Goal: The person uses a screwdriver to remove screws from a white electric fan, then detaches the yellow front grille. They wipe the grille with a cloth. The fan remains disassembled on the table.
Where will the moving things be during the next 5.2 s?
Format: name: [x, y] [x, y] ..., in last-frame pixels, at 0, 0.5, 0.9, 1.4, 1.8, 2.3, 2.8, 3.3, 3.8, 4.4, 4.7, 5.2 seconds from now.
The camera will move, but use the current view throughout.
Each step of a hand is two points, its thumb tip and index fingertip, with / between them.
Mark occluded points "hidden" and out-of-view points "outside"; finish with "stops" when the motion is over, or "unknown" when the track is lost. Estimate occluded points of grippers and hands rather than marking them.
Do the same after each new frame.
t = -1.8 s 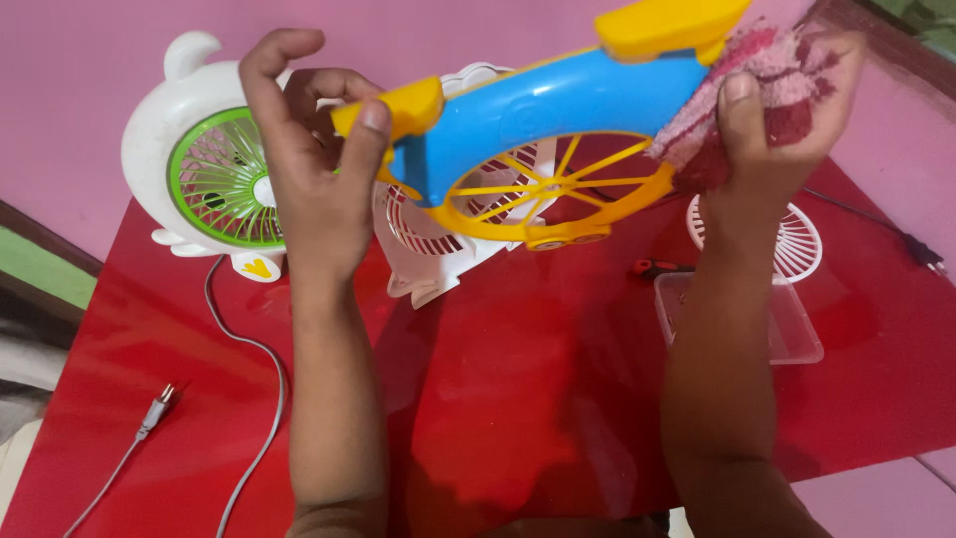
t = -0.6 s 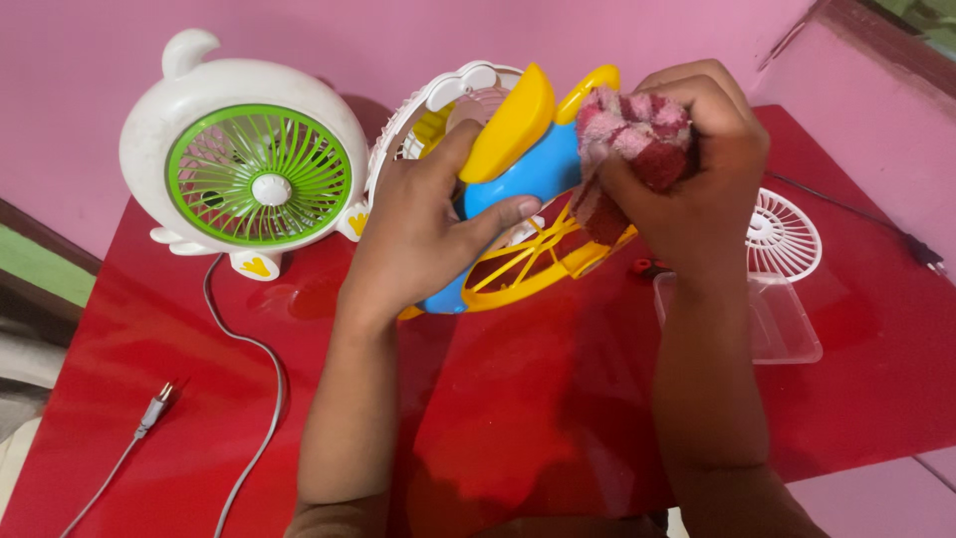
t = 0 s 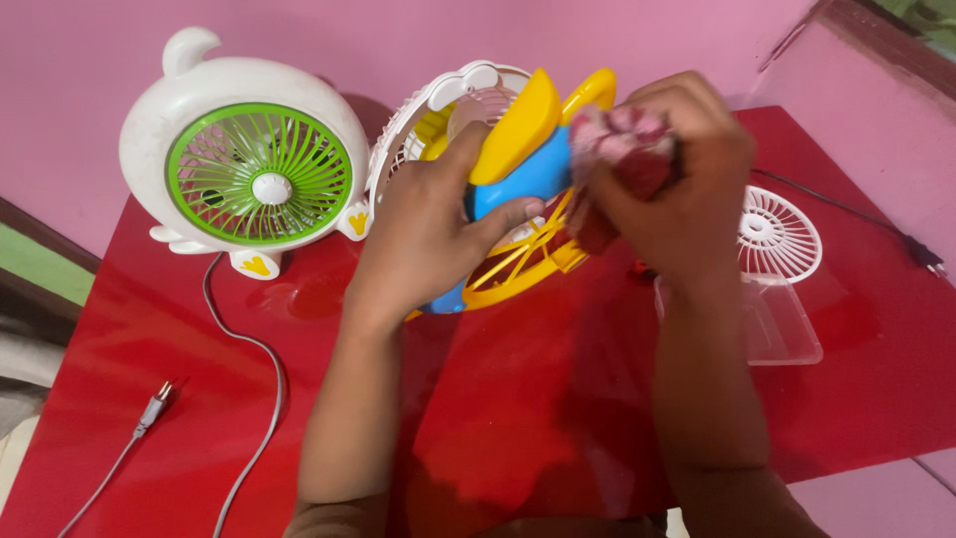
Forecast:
blue and yellow fan grille: [511, 202] [521, 217] [506, 232] [531, 202] [530, 210] [521, 213] [568, 194] [573, 207] [537, 215] [500, 236] [536, 224] [522, 228]
pink and red cloth: [618, 157] [635, 154] [581, 192] [613, 180] [597, 195] [657, 142] [775, 106] [744, 108] [578, 165] [563, 236] [610, 220] [593, 225]
left hand: [540, 209]/[496, 130] [531, 201]/[510, 156] [533, 203]/[514, 150] [540, 207]/[510, 192] [545, 221]/[515, 196] [519, 256]/[499, 186] [482, 285]/[485, 207] [537, 235]/[529, 187] [533, 231]/[530, 188] [531, 236]/[531, 193] [537, 240]/[530, 204] [536, 240]/[523, 203]
right hand: [592, 147]/[621, 140] [610, 144]/[647, 129] [554, 181]/[591, 154] [581, 152]/[626, 148] [567, 189]/[605, 152] [629, 137]/[665, 120] [785, 76]/[816, 50] [734, 90]/[782, 63] [567, 187]/[551, 125] [551, 259]/[547, 201] [593, 231]/[569, 189] [575, 230]/[559, 191]

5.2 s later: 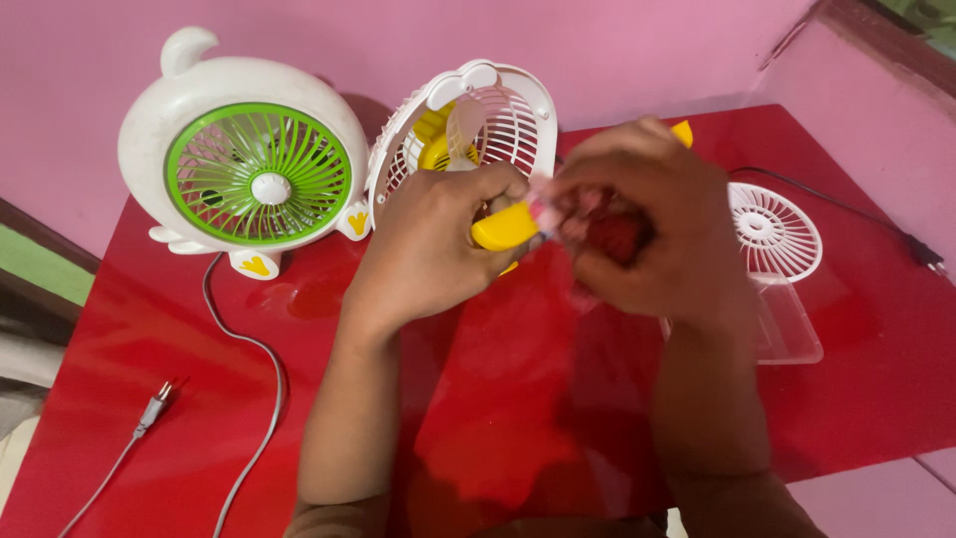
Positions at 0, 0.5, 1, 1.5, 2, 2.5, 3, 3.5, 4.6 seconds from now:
blue and yellow fan grille: [520, 227] [519, 254] [515, 247] [507, 246] [502, 232] [526, 202] [525, 211] [511, 213] [510, 215]
pink and red cloth: [590, 224] [709, 143] [689, 152] [657, 158] [567, 177] [578, 147] [613, 132] [598, 133] [569, 186]
left hand: [533, 239]/[521, 203] [510, 254]/[491, 214] [497, 244]/[482, 201] [492, 236]/[477, 198] [500, 214]/[481, 182] [517, 172]/[491, 152] [516, 196]/[495, 169] [506, 193]/[488, 163] [509, 189]/[483, 157]
right hand: [573, 229]/[557, 190] [672, 148]/[682, 112] [654, 160]/[659, 134] [630, 161]/[636, 139] [540, 193]/[569, 144] [551, 196]/[540, 90] [591, 174]/[593, 111] [593, 160]/[595, 100] [562, 229]/[566, 190]

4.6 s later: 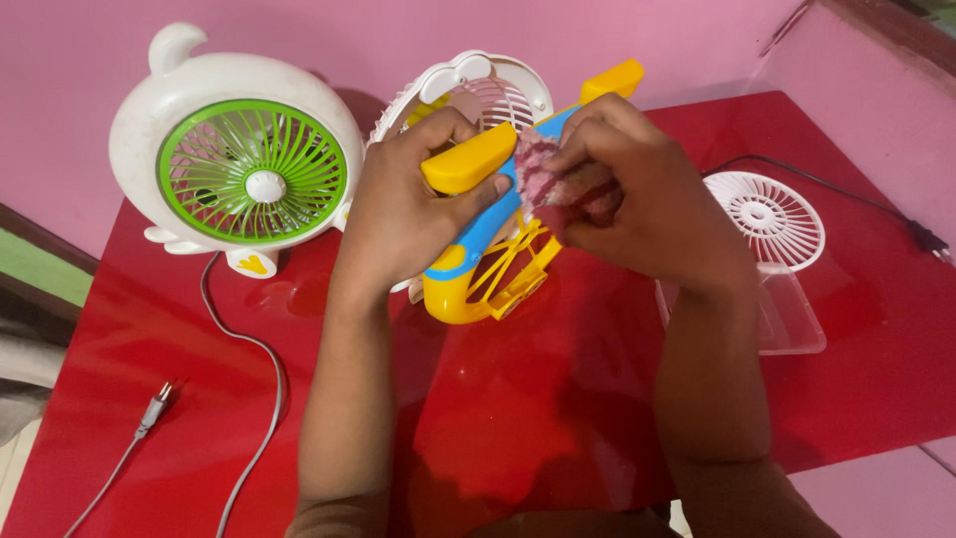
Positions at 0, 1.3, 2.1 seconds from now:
blue and yellow fan grille: [505, 209] [534, 162] [526, 172]
pink and red cloth: [565, 179] [605, 136] [654, 92]
left hand: [504, 183]/[477, 151] [479, 151]/[443, 133] [482, 168]/[445, 143]
right hand: [558, 223]/[562, 183] [603, 167]/[599, 103] [625, 100]/[665, 59]

